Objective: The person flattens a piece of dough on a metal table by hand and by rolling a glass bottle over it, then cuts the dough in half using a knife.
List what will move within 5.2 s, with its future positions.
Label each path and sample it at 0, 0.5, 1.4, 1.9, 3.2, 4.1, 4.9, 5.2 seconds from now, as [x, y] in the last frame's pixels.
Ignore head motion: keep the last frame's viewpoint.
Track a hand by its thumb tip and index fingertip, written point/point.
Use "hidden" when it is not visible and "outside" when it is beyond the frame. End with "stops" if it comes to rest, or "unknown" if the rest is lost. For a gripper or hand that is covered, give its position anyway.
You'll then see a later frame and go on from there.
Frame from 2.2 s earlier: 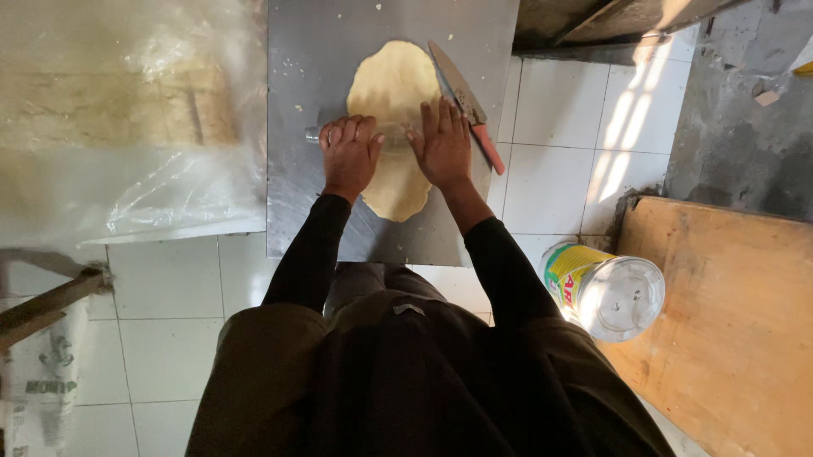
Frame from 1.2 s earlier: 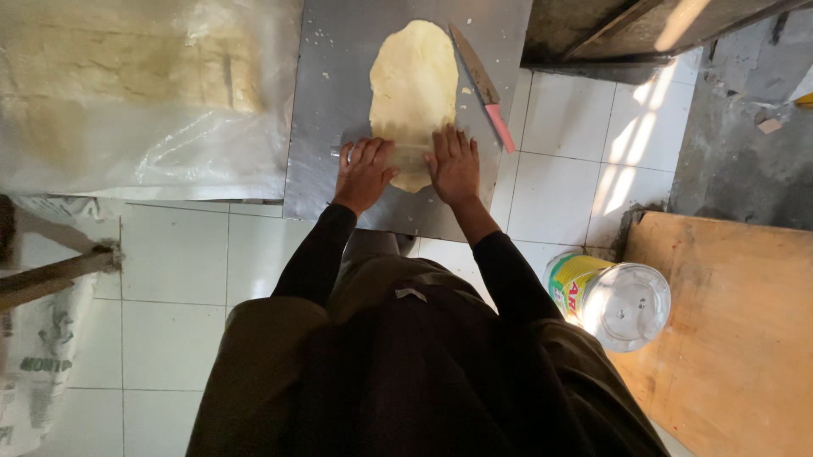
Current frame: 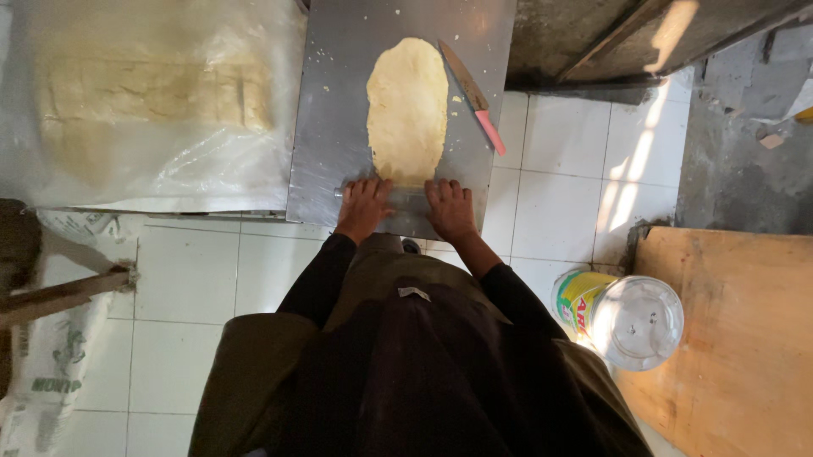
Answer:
clear glass bottle: [404, 196] [400, 196] [401, 134] [394, 169] [276, 148] [193, 107] [191, 91] [191, 91]
knife with pink handle: [474, 96] [474, 96] [474, 96] [474, 96] [474, 96] [474, 96] [495, 86] [457, 126]
flattened dough sheet: [408, 112] [411, 111] [411, 93] [407, 95] [398, 109] [406, 104] [417, 115] [416, 115]
left hand: [394, 211]/[388, 179] [386, 213]/[382, 184] [391, 115]/[373, 118] [386, 175]/[379, 161] [303, 156]/[289, 142] [182, 82]/[161, 121] [389, 151]/[369, 126] [411, 167]/[377, 130]
right hand: [429, 210]/[430, 180] [414, 215]/[421, 183] [420, 102]/[430, 104] [400, 188]/[415, 156] [308, 166]/[293, 128] [402, 165]/[402, 149] [495, 116]/[504, 98] [461, 144]/[462, 128]

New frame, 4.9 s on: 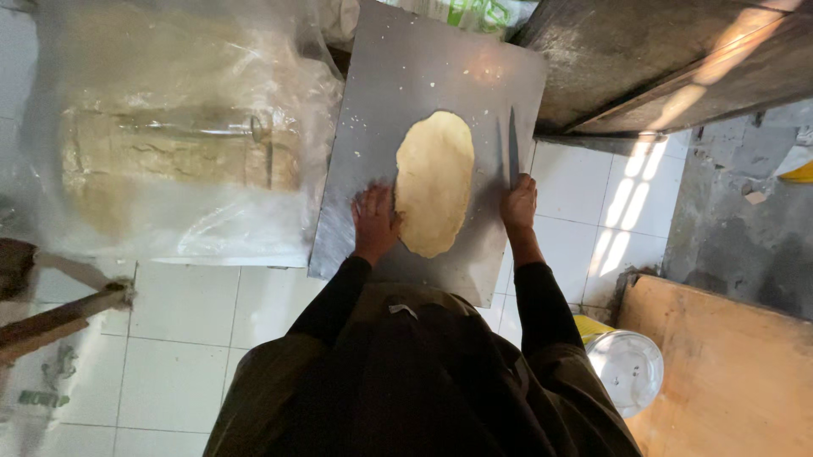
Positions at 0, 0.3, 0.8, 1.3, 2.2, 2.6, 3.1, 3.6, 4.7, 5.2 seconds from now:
knife with pink handle: [513, 163] [474, 201] [453, 193] [451, 193] [442, 193] [466, 202] [487, 203] [450, 196] [435, 193] [473, 202]
left hand: [403, 215]/[385, 190] [422, 230]/[392, 192] [427, 238]/[384, 200] [428, 238]/[384, 200] [427, 239]/[382, 202] [424, 240]/[382, 202] [433, 237]/[390, 202] [440, 245]/[399, 204] stops
right hand: [510, 190]/[519, 174] [475, 217]/[477, 202] [463, 205]/[464, 196] [463, 205]/[459, 195] [456, 202]/[452, 196] [479, 210]/[472, 204] [491, 210]/[491, 203] [454, 202]/[453, 194] [443, 198]/[440, 192] [485, 209]/[484, 202]

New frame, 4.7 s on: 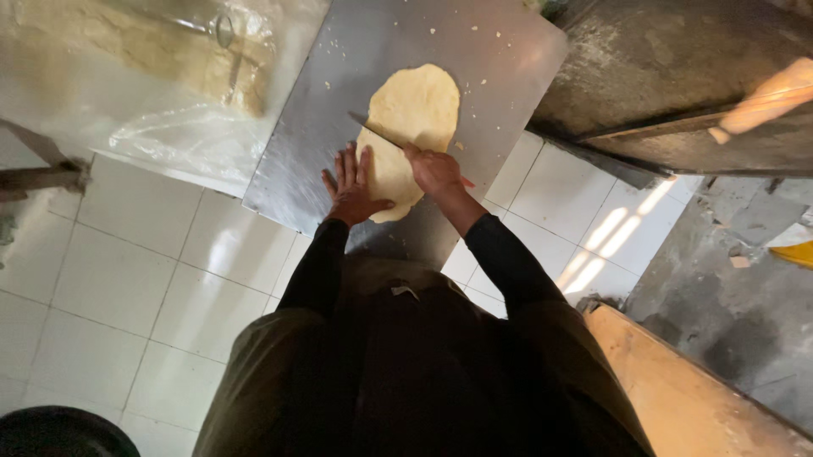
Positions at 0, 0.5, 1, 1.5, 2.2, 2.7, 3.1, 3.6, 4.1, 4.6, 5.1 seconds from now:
knife with pink handle: [404, 147] [442, 172] [476, 191] [491, 93] [498, 97] stops
flattened dough sheet: [408, 140] [404, 138] [403, 134] [413, 127] [426, 80] [425, 71] [430, 82] [439, 78] [415, 85] [334, 233] [289, 351]
left hand: [393, 205]/[362, 146] [392, 205]/[360, 145] [378, 147]/[354, 126] [386, 172]/[381, 160] [407, 81]/[412, 65] [368, 101]/[368, 72] [390, 84]/[387, 76] [399, 86]/[392, 68] [376, 64]/[392, 76] [311, 214]/[321, 209] [268, 332]/[280, 327]
right hand: [413, 157]/[414, 150] [453, 184]/[456, 177] [480, 201]/[486, 196] [492, 118]/[503, 100] [456, 111]/[464, 101] [454, 119]/[462, 115] [457, 95]/[465, 117] [447, 87]/[460, 86] [407, 91]/[432, 89] [348, 246]/[357, 229] [303, 359]/[321, 339]

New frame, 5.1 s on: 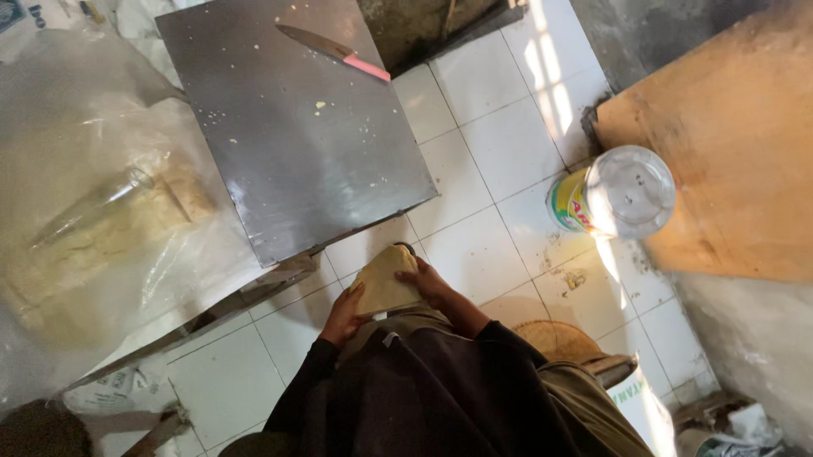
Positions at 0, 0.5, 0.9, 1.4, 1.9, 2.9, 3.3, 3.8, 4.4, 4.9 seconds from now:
flattened dough sheet: [386, 281] [469, 326] [591, 400] [621, 450] [599, 429] hidden hidden hidden hidden hidden
left hand: [362, 285]/[369, 282] [304, 362]/[300, 364] [279, 388]/[285, 389] [289, 381]/[282, 380] [308, 380]/[302, 378] [262, 325]/[257, 328] [224, 308]/[215, 313] [156, 303]/[128, 306] [138, 279]/[110, 292] [121, 269]/[90, 284]
right hand: [398, 272]/[400, 258] [475, 322]/[487, 311] [608, 383]/[615, 389] [637, 455]/[640, 453] [514, 336]/[526, 333] [375, 202]/[374, 198] [327, 189]/[320, 182] [305, 199]/[310, 190] [311, 201]/[312, 193] [314, 198]/[321, 192]

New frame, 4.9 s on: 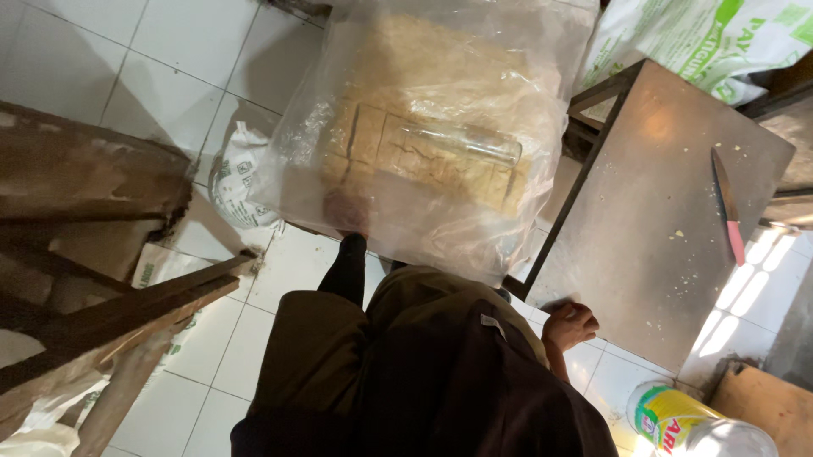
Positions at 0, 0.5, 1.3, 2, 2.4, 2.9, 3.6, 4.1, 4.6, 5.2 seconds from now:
wedge-shaped dough piece: hidden hidden hidden hidden [351, 195] [353, 192] [350, 294] [541, 274] [638, 255] [628, 256]
left hand: [365, 186]/[333, 174] [359, 177]/[333, 164] [372, 181]/[345, 163] [377, 189]/[350, 166] [376, 187]/[352, 165] [382, 189]/[362, 168] [353, 282]/[350, 270] [545, 249]/[542, 239] [658, 244]/[632, 217] [637, 246]/[627, 216]
right hand: [571, 298]/[580, 299] [571, 297]/[578, 298] [573, 298]/[582, 301] [577, 296]/[585, 302] [580, 299]/[587, 303] [569, 291]/[578, 296] [567, 300]/[572, 301] [650, 304]/[648, 303] [654, 287]/[654, 282] [623, 282]/[628, 274]

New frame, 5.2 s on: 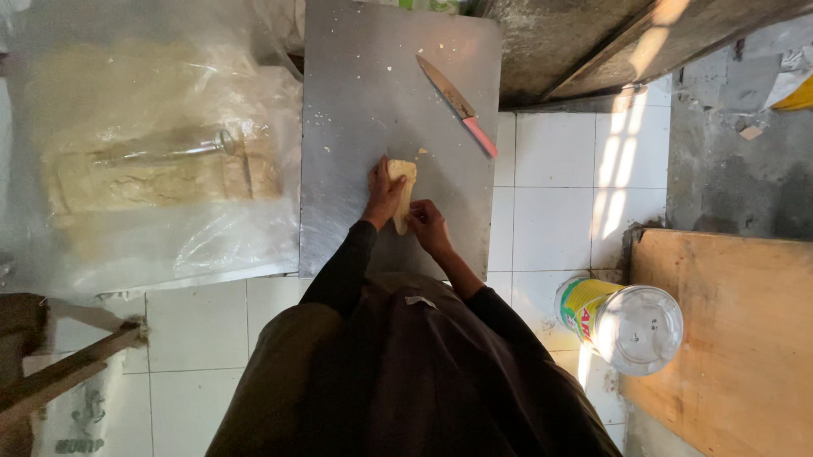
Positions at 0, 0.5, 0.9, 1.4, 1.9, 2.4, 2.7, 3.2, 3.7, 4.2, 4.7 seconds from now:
wedge-shaped dough piece: [403, 190] [401, 189] [401, 188] [403, 187] [403, 183] [398, 193] [395, 196] [397, 199] [396, 206] [394, 202] [399, 196]
left hand: [403, 178]/[384, 156] [391, 172]/[385, 156] [396, 173]/[386, 157] [389, 168]/[387, 155] [379, 166]/[381, 159] [390, 167]/[384, 162] [389, 177]/[381, 167] [378, 175]/[377, 166] [379, 164]/[366, 153] [380, 156]/[370, 144] [331, 179]/[341, 167]
right hand: [409, 216]/[413, 207] [414, 180]/[410, 176] [420, 167]/[420, 154] [414, 185]/[416, 182] [429, 166]/[432, 163] [397, 165]/[407, 146] [396, 169]/[401, 150] [399, 166]/[400, 148] [366, 179]/[359, 148] [362, 167]/[362, 138] [358, 178]/[360, 146]

